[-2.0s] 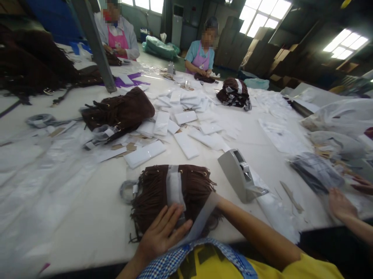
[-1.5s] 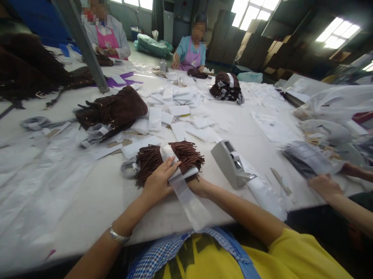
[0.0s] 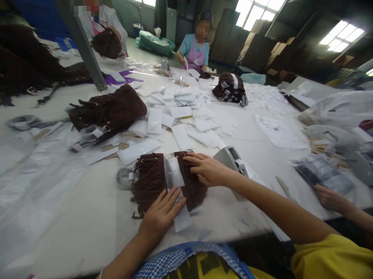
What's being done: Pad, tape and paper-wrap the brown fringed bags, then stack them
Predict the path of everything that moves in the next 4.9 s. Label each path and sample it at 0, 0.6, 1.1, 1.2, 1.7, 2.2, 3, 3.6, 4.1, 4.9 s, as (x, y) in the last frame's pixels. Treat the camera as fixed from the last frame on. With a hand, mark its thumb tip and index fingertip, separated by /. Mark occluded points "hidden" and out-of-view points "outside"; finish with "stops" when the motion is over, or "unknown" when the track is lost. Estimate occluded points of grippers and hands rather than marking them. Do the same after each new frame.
brown fringed bag: (168, 184) (167, 183) (170, 186) (168, 186) (169, 186) (170, 186) (172, 189) (171, 185) (177, 186) (178, 190)
white translucent paper strip: (175, 178) (172, 189) (174, 178) (171, 179) (170, 178) (171, 178) (176, 180) (175, 179) (178, 182) (184, 219)
left hand: (172, 208)/(185, 199) (175, 212)/(186, 202) (177, 215)/(187, 203) (178, 216)/(188, 204) (181, 217)/(190, 207) (181, 215)/(190, 207) (180, 217)/(190, 208) (176, 216)/(190, 209) (172, 218)/(189, 207) (179, 218)/(190, 204)
right hand: (201, 175)/(194, 174) (164, 176)/(161, 167) (177, 160)/(175, 160) (177, 169)/(175, 168) (178, 158)/(169, 155) (176, 155)/(167, 156) (181, 156)/(173, 154) (204, 203)/(198, 196) (207, 242)/(198, 235) outside

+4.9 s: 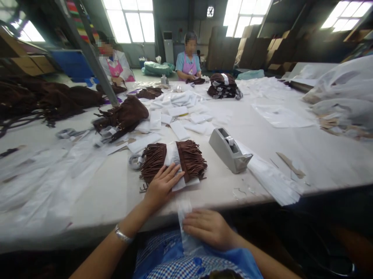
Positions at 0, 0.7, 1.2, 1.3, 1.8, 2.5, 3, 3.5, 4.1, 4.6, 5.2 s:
white translucent paper strip: (178, 182) (179, 188) (183, 196) (183, 194) (174, 168) (174, 165) stops
piece of clear tape: hidden hidden hidden hidden hidden hidden hidden hidden (250, 165) (198, 159) (169, 151)
left hand: (176, 186)/(183, 173) (180, 186)/(181, 171) (177, 192)/(181, 182) (175, 193)/(180, 185) (169, 185)/(171, 176) (176, 177)/(179, 165) (177, 179)/(177, 161) (180, 181)/(178, 161) (180, 181)/(178, 160) (178, 180)/(177, 162) (176, 178)/(178, 163)
right hand: (193, 233)/(186, 229) (192, 245)/(185, 240) (195, 221)/(184, 218) (193, 197)/(180, 195) (171, 154)/(172, 154) (170, 151)/(174, 151) (220, 137)/(220, 135) (246, 147)/(244, 150) (254, 163)/(253, 166) (199, 154)/(201, 159) (169, 154)/(168, 148)

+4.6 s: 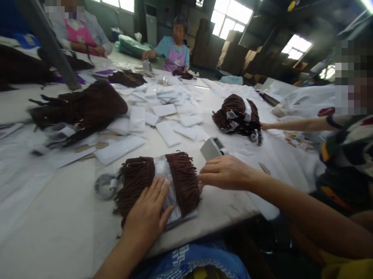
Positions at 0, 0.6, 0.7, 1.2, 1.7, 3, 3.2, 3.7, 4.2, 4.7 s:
brown fringed bag: (159, 188) (156, 190) (156, 189) (157, 189) (161, 193) (165, 193) (164, 192) (164, 194) (163, 193) (165, 198)
white translucent paper strip: (167, 186) (163, 184) (163, 183) (163, 181) (166, 194) (168, 195) (169, 191) (167, 193) (165, 190) (167, 198)
piece of clear tape: (199, 184) (157, 165) (158, 164) hidden hidden hidden hidden hidden hidden hidden
left hand: (169, 204)/(169, 182) (166, 202)/(169, 182) (166, 203)/(169, 182) (167, 210)/(173, 193) (155, 210)/(158, 194) (170, 201)/(168, 181) (170, 202)/(173, 184) (168, 204)/(173, 185) (166, 222)/(176, 205) (161, 273)/(172, 257)
right hand: (202, 180)/(202, 184) (157, 169)/(155, 161) (158, 164)/(155, 155) (164, 160)/(155, 154) (176, 185)/(167, 176) (169, 171)/(161, 163) (168, 157)/(165, 156) (170, 161)/(165, 157) (170, 167)/(162, 160) (192, 216)/(182, 207)

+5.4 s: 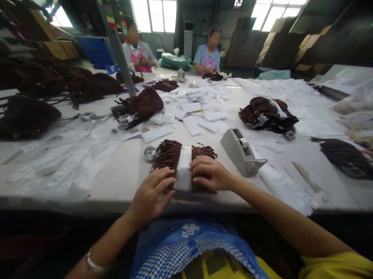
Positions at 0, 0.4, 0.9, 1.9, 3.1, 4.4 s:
left hand: (170, 192)/(176, 184) (145, 172)/(151, 171) (131, 161)/(135, 167) (152, 162)/(155, 168) (174, 142)/(173, 144) (170, 156)/(177, 151)
right hand: (196, 175)/(192, 172) (218, 181)/(215, 180) (195, 189)/(190, 182) (196, 188)/(191, 180) (197, 187)/(191, 181) (213, 146)/(211, 148)

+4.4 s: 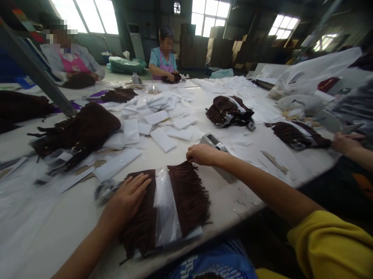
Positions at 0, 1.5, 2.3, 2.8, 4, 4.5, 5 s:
brown fringed bag: (166, 206) (164, 199) (160, 204) (159, 208) (208, 109) (235, 93) (232, 98)
white translucent paper strip: (166, 206) (165, 203) (159, 206) (156, 209) (206, 80) (249, 89) (239, 95)
left hand: (142, 193)/(150, 181) (124, 245)/(135, 228) (94, 253)/(98, 248) (89, 246)/(92, 241) unknown
right hand: (192, 161)/(190, 163) (209, 222)/(200, 219) (176, 177)/(170, 169) (162, 183)/(168, 177) (239, 88)/(228, 98) (244, 89)/(241, 92) (230, 101)/(228, 109)

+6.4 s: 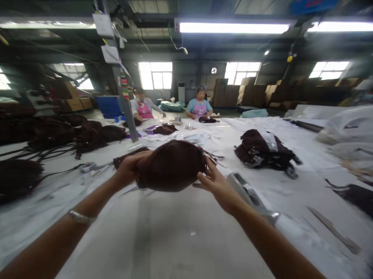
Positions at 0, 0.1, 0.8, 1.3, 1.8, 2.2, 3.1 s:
brown fringed bag: (172, 165) (175, 192) (178, 236) (186, 225) (181, 230) (188, 233) (182, 225)
left hand: (152, 164)/(155, 155) (156, 189)/(162, 183) (166, 275)/(134, 245) (171, 261)/(164, 239) (173, 266)/(166, 271) (166, 242)/(158, 267) (168, 266)/(159, 238)
right hand: (200, 172)/(203, 154) (204, 201)/(204, 181) (220, 255)/(221, 239) (217, 237)/(217, 215) (222, 245)/(223, 241) (225, 225)/(223, 234) (224, 249)/(221, 224)

